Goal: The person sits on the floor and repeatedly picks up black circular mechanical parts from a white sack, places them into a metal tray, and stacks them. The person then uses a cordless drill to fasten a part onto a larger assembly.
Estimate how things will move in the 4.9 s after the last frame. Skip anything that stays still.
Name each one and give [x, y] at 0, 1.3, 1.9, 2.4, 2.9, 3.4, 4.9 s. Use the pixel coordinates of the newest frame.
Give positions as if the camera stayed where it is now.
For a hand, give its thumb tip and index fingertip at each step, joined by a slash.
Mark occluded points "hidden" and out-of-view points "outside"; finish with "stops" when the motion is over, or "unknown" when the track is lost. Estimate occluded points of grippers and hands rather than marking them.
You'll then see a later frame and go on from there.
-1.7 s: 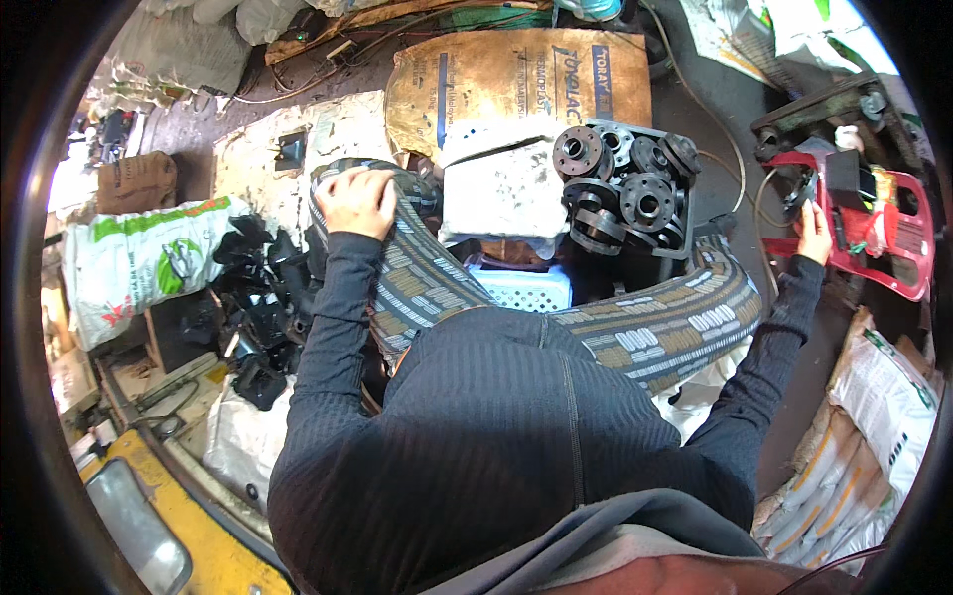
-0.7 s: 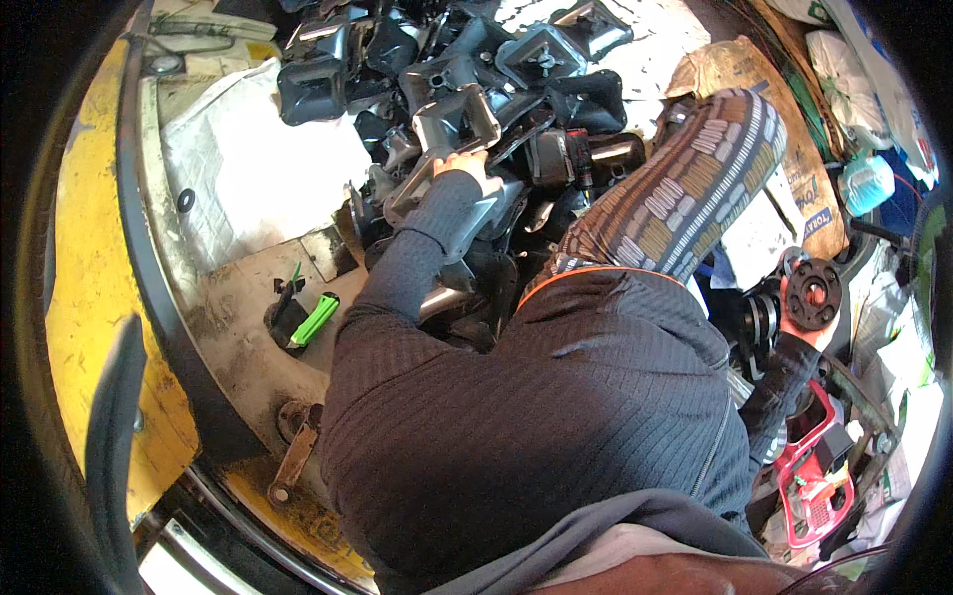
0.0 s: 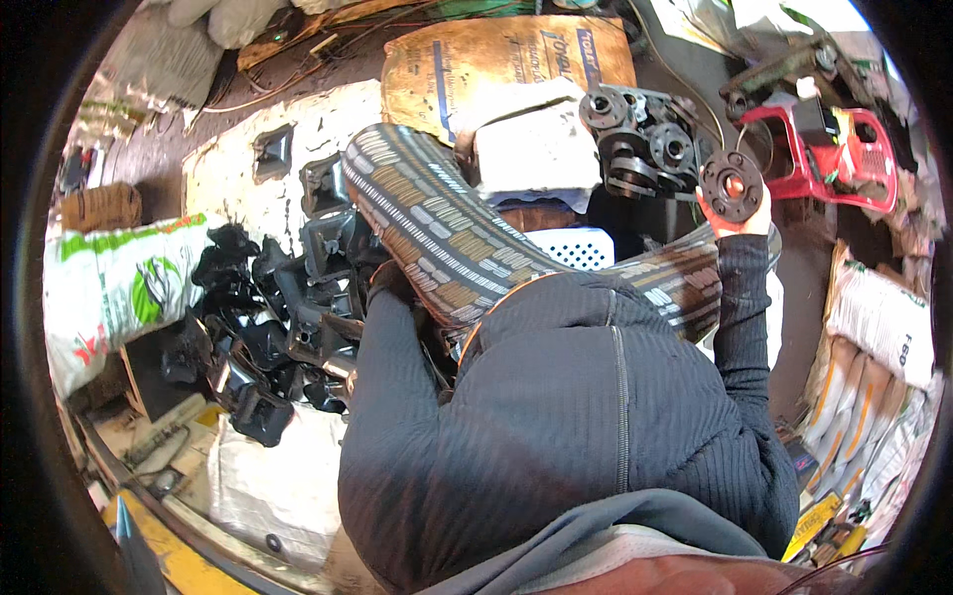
black round flange with holes: [731, 186] [568, 164] [598, 163] [609, 157] [547, 133] stops
black square plastic housing: hidden hidden [358, 98] [528, 164] [521, 140] [542, 142] [523, 139]
left hand: [409, 284]/[391, 273] [380, 299]/[359, 300] [335, 115]/[313, 103] [500, 150]/[486, 166] [486, 132]/[471, 132] [495, 135]/[475, 120] [457, 147]/[446, 125]
right hand: [755, 174]/[730, 159] [566, 192]/[564, 171] [586, 186]/[596, 175] [590, 184]/[603, 165] [540, 164]/[552, 145] [740, 156]/[760, 144] [618, 266]/[630, 259]

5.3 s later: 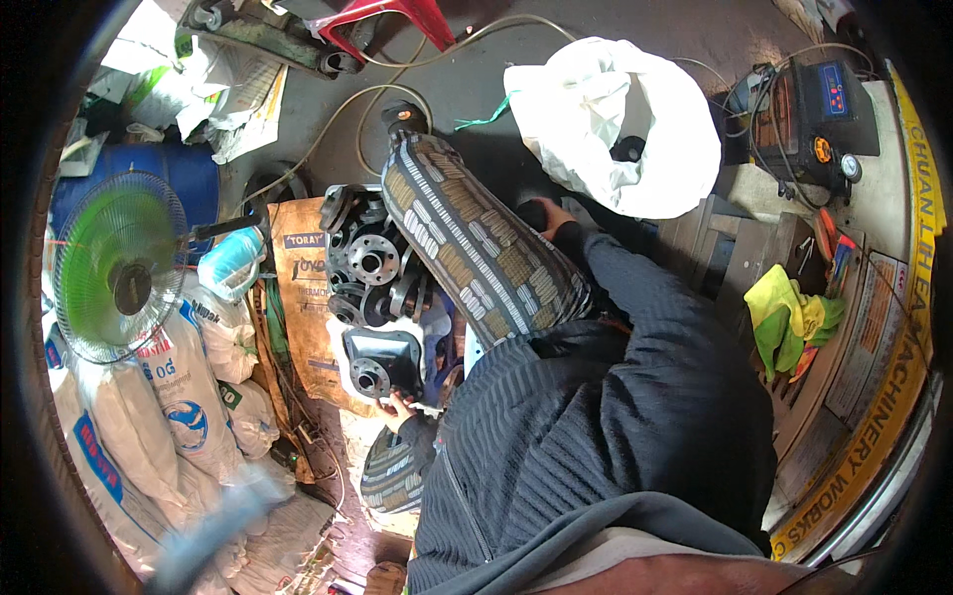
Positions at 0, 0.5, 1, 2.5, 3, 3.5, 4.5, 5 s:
black pouch with strap: [532, 216] [609, 137] [580, 142] stops
left hand: [392, 393]/[372, 395] [395, 393]/[374, 395] [395, 399]/[377, 397] [404, 473]/[385, 472] [404, 473]/[384, 470] [402, 467]/[381, 463] [402, 468]/[383, 464] [403, 459]/[392, 453]
right hand: [533, 234]/[528, 196] [624, 142]/[641, 106] [553, 235]/[543, 225] [507, 199]/[504, 180] [500, 207]/[496, 182] [509, 188]/[507, 186] [515, 164]/[511, 171] [507, 132]/[485, 132]

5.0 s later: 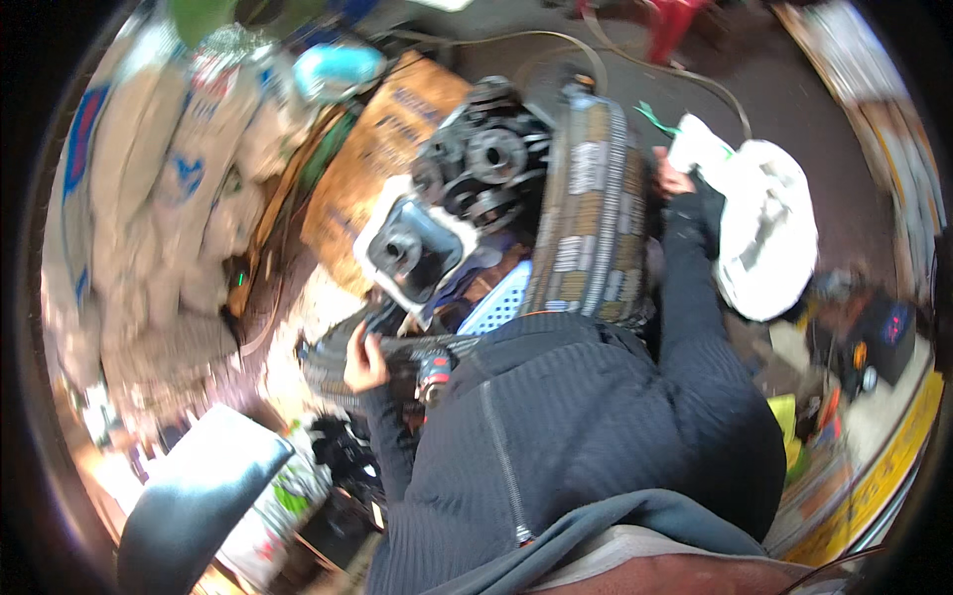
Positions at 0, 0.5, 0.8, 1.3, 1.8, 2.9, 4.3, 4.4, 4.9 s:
black round flange with holes: [396, 250] [396, 250] [396, 250] [415, 233] [404, 244] [406, 250] [404, 251] stops
handful of silver screws: hidden hidden [410, 283] [463, 213] [457, 213] hidden hidden hidden hidden
left hand: [369, 340]/[363, 327] [423, 289]/[423, 279] [395, 293]/[397, 286] [421, 240]/[399, 219] [412, 242]/[385, 226] [445, 340]/[442, 345] [388, 267]/[386, 266] [389, 267]/[386, 265] [381, 266]/[381, 261]
right hand: [671, 162]/[657, 148] [417, 245]/[397, 256] [387, 267]/[374, 276] [439, 191]/[425, 200] [448, 186]/[426, 199] [426, 195]/[416, 205] [428, 231]/[431, 225] [427, 238]/[433, 231] [415, 242]/[423, 241]

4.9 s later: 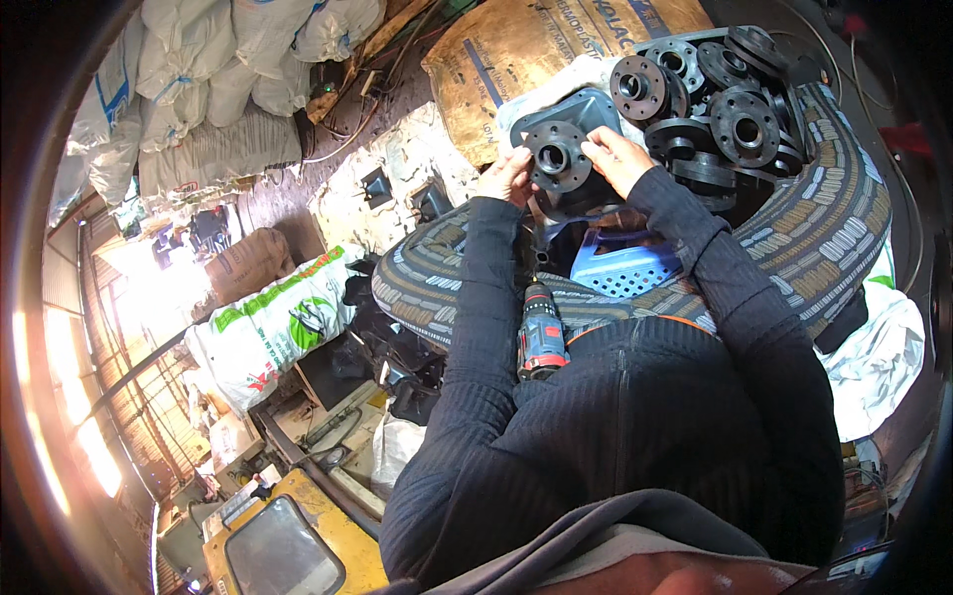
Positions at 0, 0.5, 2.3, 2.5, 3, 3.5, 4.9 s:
blue and red cordless drill: [541, 332] [541, 332] [541, 332] [541, 332] [541, 332] [515, 316] [480, 151]
left hand: [521, 155]/[521, 147] [520, 151]/[521, 145] [524, 144]/[528, 141] [522, 138]/[527, 139] [508, 178]/[508, 167] [523, 361]/[505, 318] [472, 202]/[471, 167]
right hand: [580, 150]/[586, 151] [576, 143]/[584, 143] [575, 152]/[598, 157] stops

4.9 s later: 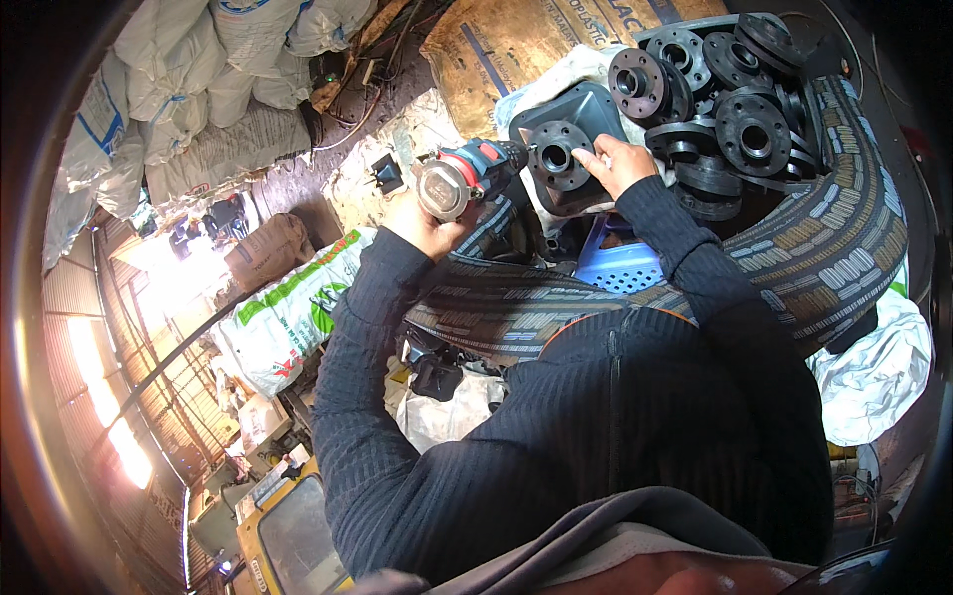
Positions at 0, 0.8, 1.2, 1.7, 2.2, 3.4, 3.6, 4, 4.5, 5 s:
blue and red cordless drill: [468, 174] [473, 172] [474, 259] [486, 271] [498, 266] [477, 223] [482, 209] [491, 210] [494, 217] [530, 279]
handful of silver screws: hidden hidden [614, 182] [603, 198] [601, 211] [622, 153] [622, 155] [624, 162] [623, 149] [623, 171]
left hand: [468, 214]/[466, 179] [487, 210]/[477, 177] [503, 287]/[499, 261] [517, 297]/[504, 255] [525, 298]/[516, 257] [487, 259]/[478, 224] [486, 252]/[481, 223] [484, 252]/[483, 222] [495, 253]/[482, 223] [547, 310]/[537, 271]
right hand: [576, 155]/[603, 160] [582, 151]/[606, 154] [609, 148]/[574, 150] [606, 140]/[556, 166] [602, 147]/[546, 182] [586, 151]/[595, 151] [585, 152]/[595, 154] [585, 157]/[595, 159] [587, 140]/[592, 142] [622, 137]/[603, 132]

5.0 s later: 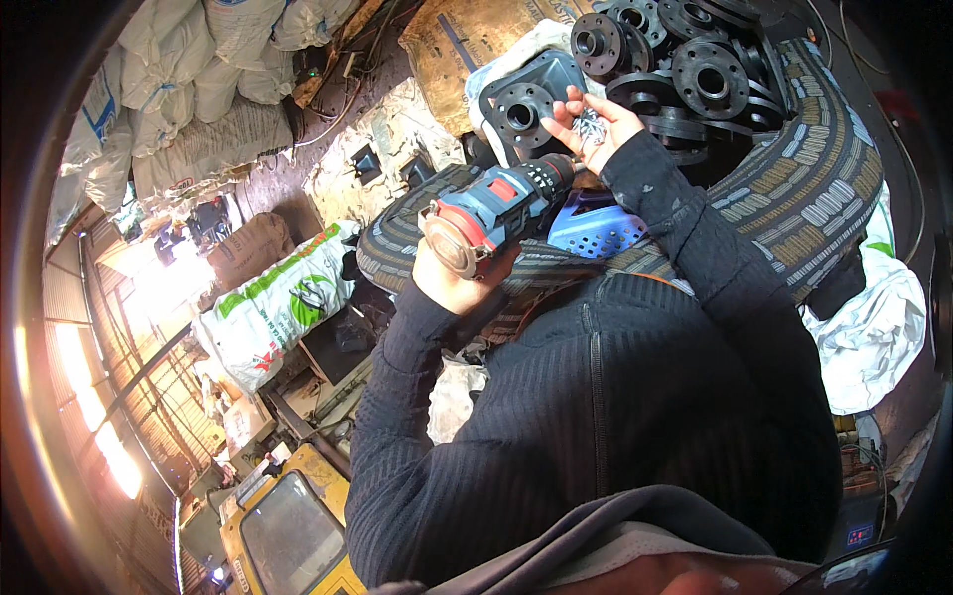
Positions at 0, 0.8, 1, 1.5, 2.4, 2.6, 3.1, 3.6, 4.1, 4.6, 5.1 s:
blue and red cordless drill: [491, 210] [470, 204] [471, 208] [507, 226] [485, 153] [486, 154] [472, 160] [461, 201] [447, 194] [438, 194] [447, 208]
handful of silver screws: [590, 129] [575, 150] [573, 153] [576, 162] [591, 119] [589, 123] [592, 113] [580, 137] [583, 154] [585, 150] [587, 160]
left hand: [514, 254]/[503, 215] [497, 244]/[482, 207] [498, 246]/[480, 208] [507, 259]/[490, 192] [476, 189]/[476, 170] [472, 186]/[477, 167] [490, 202]/[477, 168] [494, 241]/[484, 205] [482, 237]/[470, 212] [463, 237]/[458, 218] [466, 242]/[464, 210]
right hand: [587, 97]/[568, 93] [560, 119]/[544, 123] [556, 119]/[543, 125] [557, 128]/[538, 130] [552, 114]/[556, 120] [552, 117]/[555, 125] [566, 106]/[559, 103] [566, 111]/[550, 107] [559, 127]/[538, 128] [558, 129]/[543, 131] [553, 141]/[543, 151]

